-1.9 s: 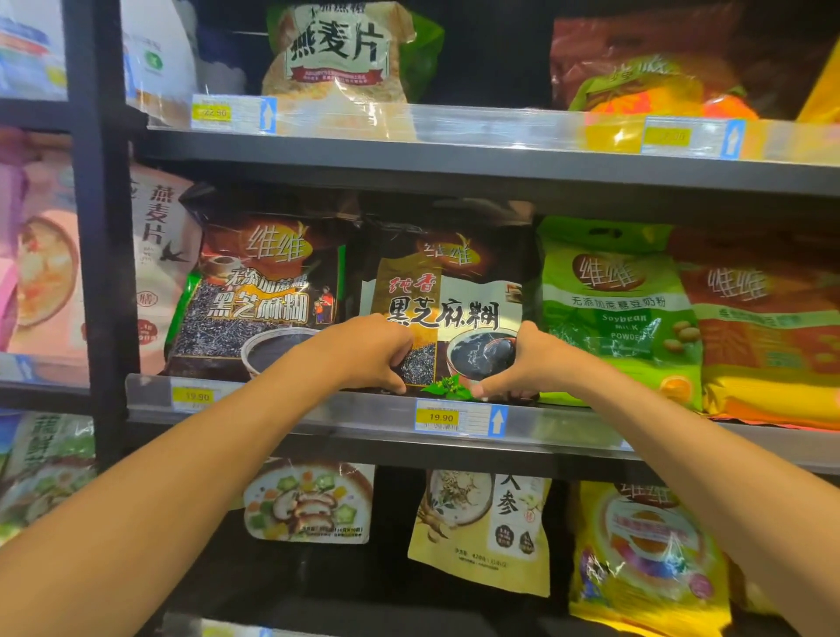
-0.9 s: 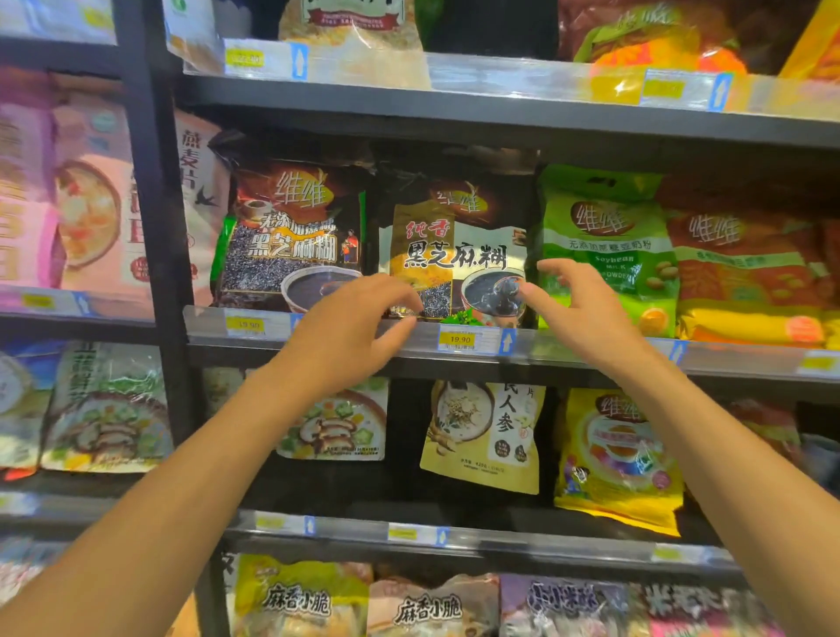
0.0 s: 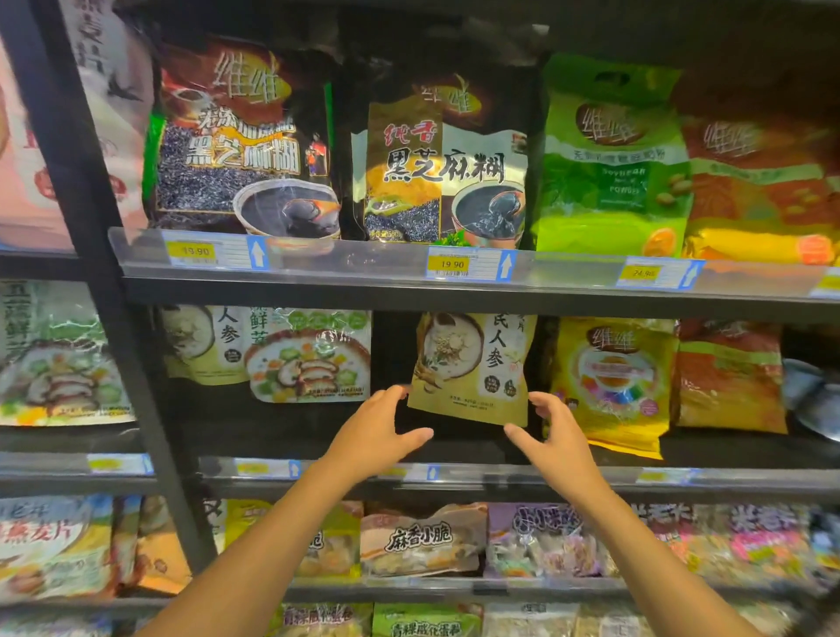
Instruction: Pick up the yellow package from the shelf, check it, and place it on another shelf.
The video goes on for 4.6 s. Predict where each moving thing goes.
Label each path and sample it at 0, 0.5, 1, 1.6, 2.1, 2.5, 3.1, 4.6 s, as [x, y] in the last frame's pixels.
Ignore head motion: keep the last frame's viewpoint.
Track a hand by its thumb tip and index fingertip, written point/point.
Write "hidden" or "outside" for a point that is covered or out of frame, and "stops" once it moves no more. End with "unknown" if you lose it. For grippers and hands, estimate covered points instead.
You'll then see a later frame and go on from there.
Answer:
yellow ginseng oatmeal bag: [471, 361] [477, 362] [476, 360] [468, 383] [429, 521] outside outside outside
left hand: [433, 429]/[417, 385] [460, 385]/[434, 357] [452, 387]/[436, 349] [441, 410]/[410, 368] [399, 506]/[387, 488] outside outside outside
right hand: [506, 427]/[526, 397] [491, 382]/[522, 354] [486, 376]/[505, 352] [485, 399]/[510, 381] [471, 564]/[491, 489] outside outside outside

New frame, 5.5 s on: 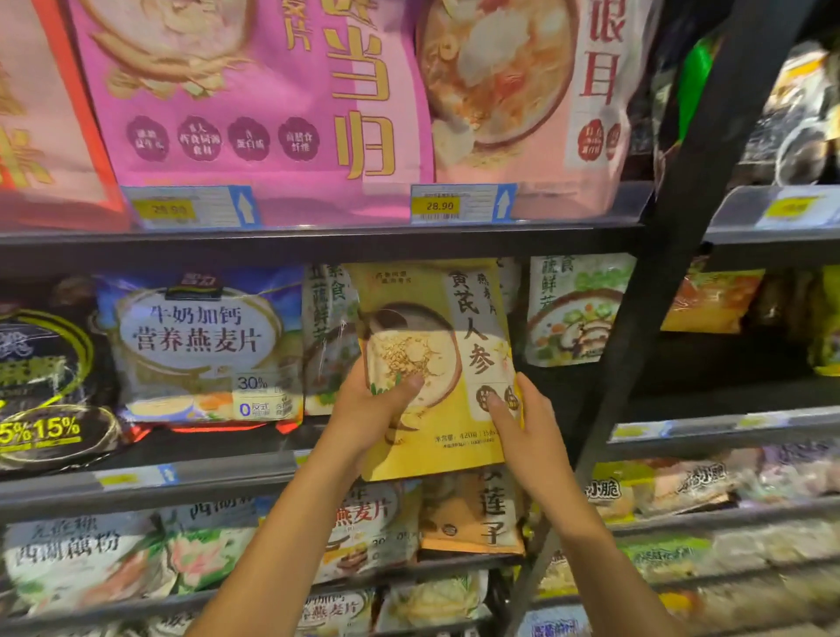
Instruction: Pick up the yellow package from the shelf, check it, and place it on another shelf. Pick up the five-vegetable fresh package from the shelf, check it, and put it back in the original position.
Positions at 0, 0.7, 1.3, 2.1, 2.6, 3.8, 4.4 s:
yellow ginseng oatmeal bag: [433, 365] [482, 332] [474, 328] [475, 317] stops
left hand: [424, 376]/[406, 347] [467, 352]/[458, 370] [412, 364]/[399, 369] [400, 377]/[399, 355] [399, 397]/[389, 386] outside/[531, 585] outside/[798, 550]
right hand: [492, 388]/[507, 366] [476, 384]/[528, 357] [463, 377]/[516, 349] [442, 354]/[506, 308] [463, 370]/[501, 352] outside outside

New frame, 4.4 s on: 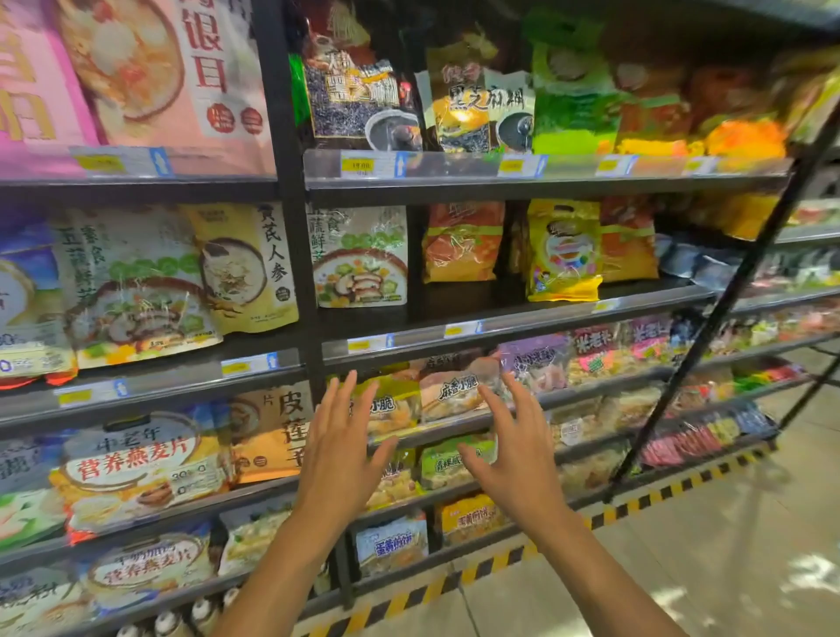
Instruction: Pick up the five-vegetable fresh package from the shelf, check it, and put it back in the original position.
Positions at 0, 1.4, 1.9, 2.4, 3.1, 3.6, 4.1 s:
white and green five-vegetable oatmeal bag: [360, 253] [362, 271] [423, 272] [425, 271] [459, 292] [498, 359] [454, 402]
left hand: [396, 430]/[373, 376] [391, 322]/[374, 297] [397, 313]/[357, 285] [400, 303]/[380, 282] [420, 284]/[421, 288] [454, 364]/[441, 360] [407, 412]/[387, 403]
right hand: [458, 442]/[481, 386] [401, 292]/[406, 290] [456, 311]/[461, 310] [466, 299]/[469, 297] [517, 312]/[516, 324] [551, 392]/[546, 381] [518, 430]/[507, 413]

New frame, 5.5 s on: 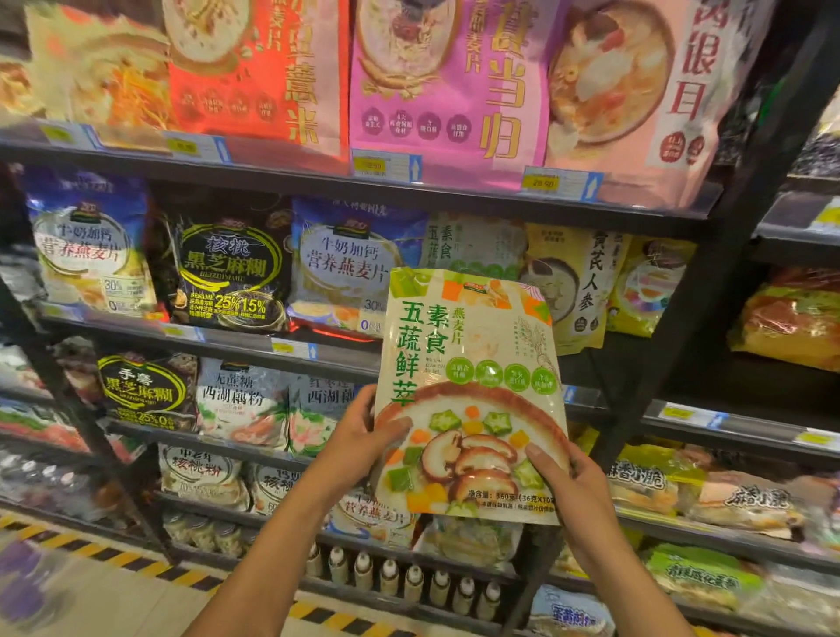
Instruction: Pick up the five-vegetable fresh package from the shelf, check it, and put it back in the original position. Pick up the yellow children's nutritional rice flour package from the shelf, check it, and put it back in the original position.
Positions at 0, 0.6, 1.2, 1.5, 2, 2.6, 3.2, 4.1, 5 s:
white and green five-vegetable oatmeal bag: [470, 394] [477, 299] [472, 304] [472, 304] [474, 301] [473, 300] stops
left hand: [410, 421]/[403, 391] [424, 301]/[416, 301] [430, 348]/[416, 322] [430, 339]/[414, 317] [433, 334]/[414, 320] [429, 340]/[411, 324] [412, 364]/[393, 323] [727, 560]/[713, 480] outside
right hand: [527, 444]/[531, 428] [498, 346]/[522, 321] [488, 360]/[520, 341] [486, 355]/[518, 339] [485, 350]/[520, 342] [493, 355]/[519, 337] [511, 375]/[545, 347] outside outside

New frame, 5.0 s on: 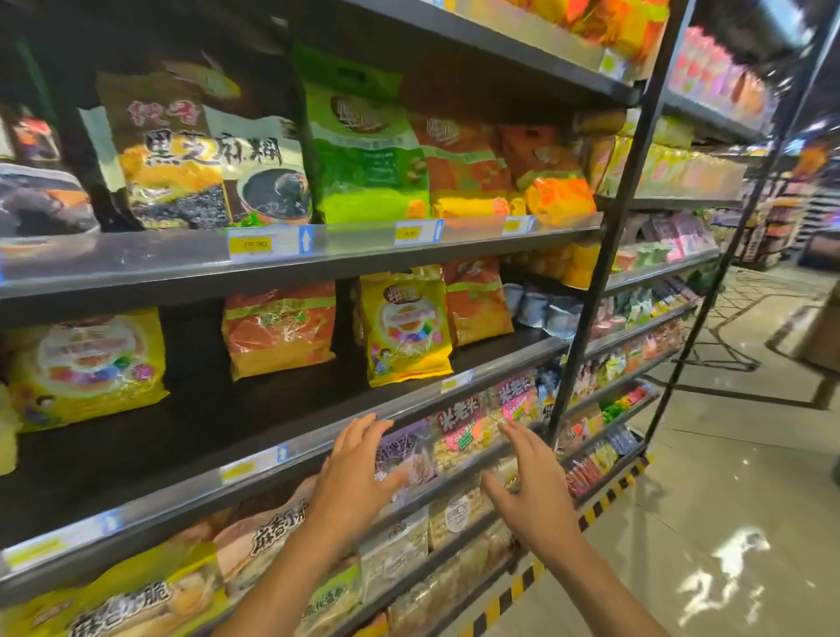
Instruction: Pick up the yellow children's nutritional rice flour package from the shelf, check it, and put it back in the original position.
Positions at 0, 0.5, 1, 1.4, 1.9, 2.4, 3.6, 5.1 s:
yellow children's nutrition bag with rainbow circle: [406, 323] [406, 323] [411, 327] [440, 326] [452, 323] [458, 324] [340, 468] [117, 369]
left hand: [409, 465]/[389, 417] [399, 380]/[373, 354] [395, 372]/[348, 358] [426, 354]/[385, 362] [456, 315]/[424, 327] [441, 318]/[431, 330] [305, 503]/[289, 502] [83, 393]/[38, 405]
right hand: [483, 469]/[501, 419] [454, 377]/[466, 354] [431, 357]/[456, 355] [463, 354]/[482, 347] [476, 350]/[481, 345] [493, 315]/[482, 328] [376, 442]/[360, 440] [162, 399]/[165, 372]

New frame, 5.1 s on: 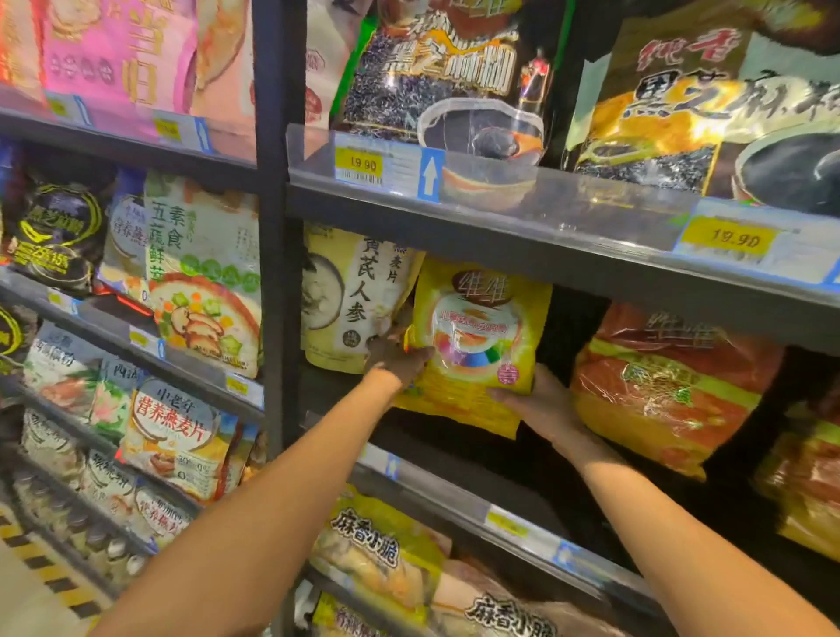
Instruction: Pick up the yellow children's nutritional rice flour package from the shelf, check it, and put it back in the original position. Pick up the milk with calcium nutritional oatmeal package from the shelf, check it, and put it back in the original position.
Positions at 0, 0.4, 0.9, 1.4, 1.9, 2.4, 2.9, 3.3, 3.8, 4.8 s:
left hand: [441, 346]/[416, 339] [430, 350]/[415, 336] [427, 366]/[421, 349] [426, 410]/[404, 377] [230, 509]/[221, 423] outside outside outside outside outside
right hand: [486, 389]/[504, 367] [477, 380]/[498, 363] [474, 387]/[507, 366] [480, 415]/[518, 406] [314, 517]/[363, 444] outside/[48, 398] outside outside outside outside

